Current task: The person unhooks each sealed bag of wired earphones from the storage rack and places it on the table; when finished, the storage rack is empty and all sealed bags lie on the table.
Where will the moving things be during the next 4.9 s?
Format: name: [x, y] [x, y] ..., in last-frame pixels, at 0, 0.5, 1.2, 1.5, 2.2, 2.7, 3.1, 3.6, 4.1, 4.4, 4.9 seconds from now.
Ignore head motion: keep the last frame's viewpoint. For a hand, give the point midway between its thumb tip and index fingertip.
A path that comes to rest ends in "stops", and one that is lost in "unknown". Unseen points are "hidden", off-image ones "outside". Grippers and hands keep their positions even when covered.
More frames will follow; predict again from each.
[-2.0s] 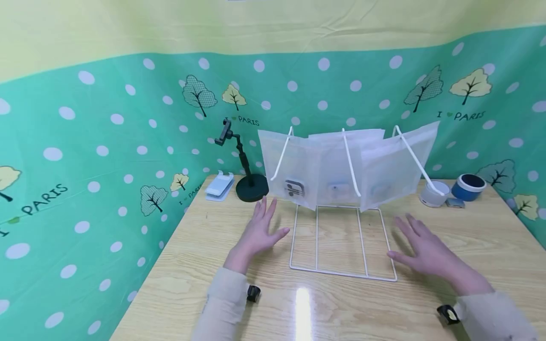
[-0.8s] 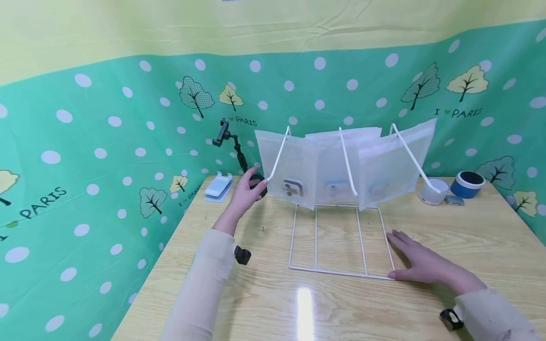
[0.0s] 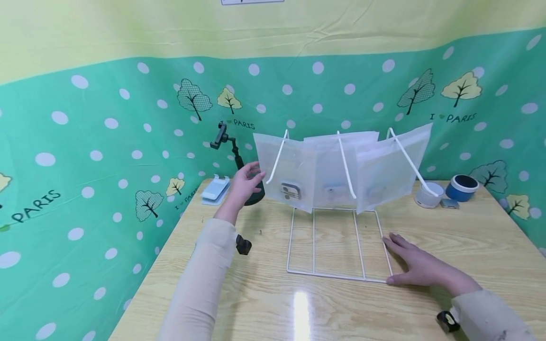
translucent sealed bag of earphones: [285, 171] [283, 173] [284, 173] [282, 173] [282, 178] [280, 190] [277, 202] [272, 212] [257, 208] [229, 203] [224, 210]
left hand: [258, 166] [264, 174] [262, 180] [260, 182] [257, 187] [252, 196] [249, 206] [242, 219] [227, 217] [204, 217] [198, 226]

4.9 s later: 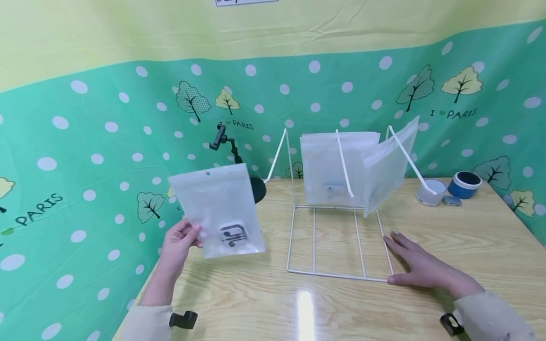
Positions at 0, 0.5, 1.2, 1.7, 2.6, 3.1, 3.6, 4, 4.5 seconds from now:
translucent sealed bag of earphones: [218, 211] [243, 229] [255, 239] [261, 241] [257, 237] stops
left hand: [197, 227] [217, 232] [231, 236] [235, 237] [271, 214] [300, 184] [306, 178] [310, 182] [313, 186]

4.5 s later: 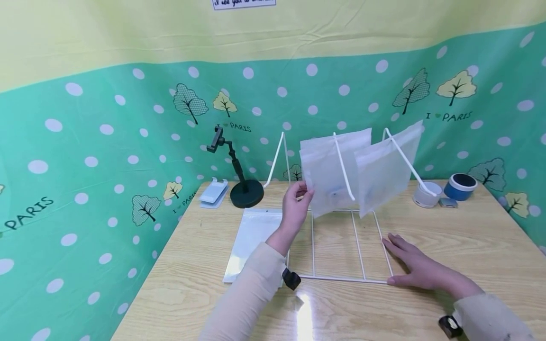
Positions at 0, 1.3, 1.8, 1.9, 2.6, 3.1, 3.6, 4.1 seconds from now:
translucent sealed bag of earphones: [336, 179] [331, 191] [331, 205] [331, 207] [334, 228] [337, 235] [262, 202] [195, 197]
left hand: [310, 188] [297, 186] [293, 203] [293, 207] [291, 226] [283, 234] [207, 209] [148, 202]

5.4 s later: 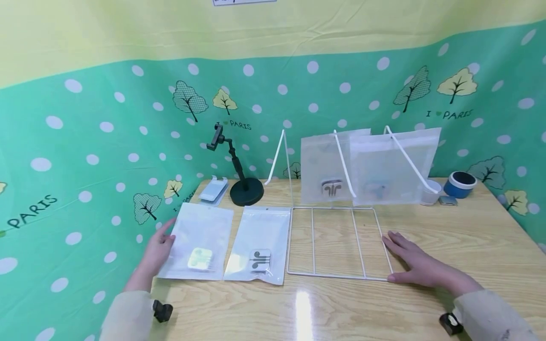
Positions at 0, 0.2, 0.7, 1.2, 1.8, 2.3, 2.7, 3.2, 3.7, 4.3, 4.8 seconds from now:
translucent sealed bag of earphones: [199, 242] [203, 242] stops
left hand: [168, 227] [173, 229] [177, 231] [187, 232] [267, 245] [298, 258] stops

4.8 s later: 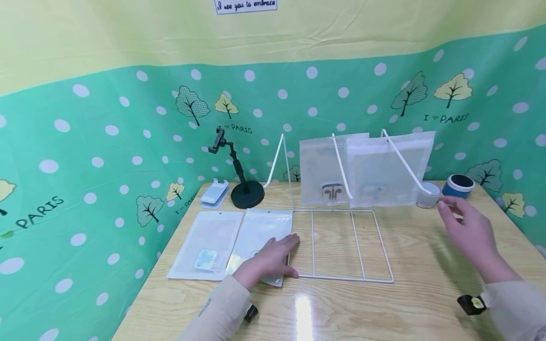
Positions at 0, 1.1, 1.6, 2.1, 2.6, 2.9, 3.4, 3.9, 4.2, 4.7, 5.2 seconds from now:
translucent sealed bag of earphones: [387, 171] [387, 171] [388, 171] [389, 172] [389, 174] [391, 176] [394, 179] [401, 189] [406, 197] [417, 212] [432, 229]
right hand: [442, 201] [428, 174] [423, 172] [423, 173] [418, 181] [419, 186] [424, 186] [434, 190] [441, 196] [452, 209] [468, 221]

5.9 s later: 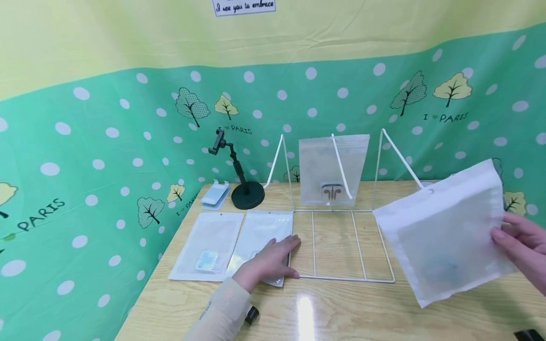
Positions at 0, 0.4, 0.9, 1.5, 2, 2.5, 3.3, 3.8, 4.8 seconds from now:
translucent sealed bag of earphones: [449, 235] [481, 225] [459, 234] [443, 240] [430, 248] [426, 252] [415, 251] stops
right hand: [488, 221] [514, 216] unknown

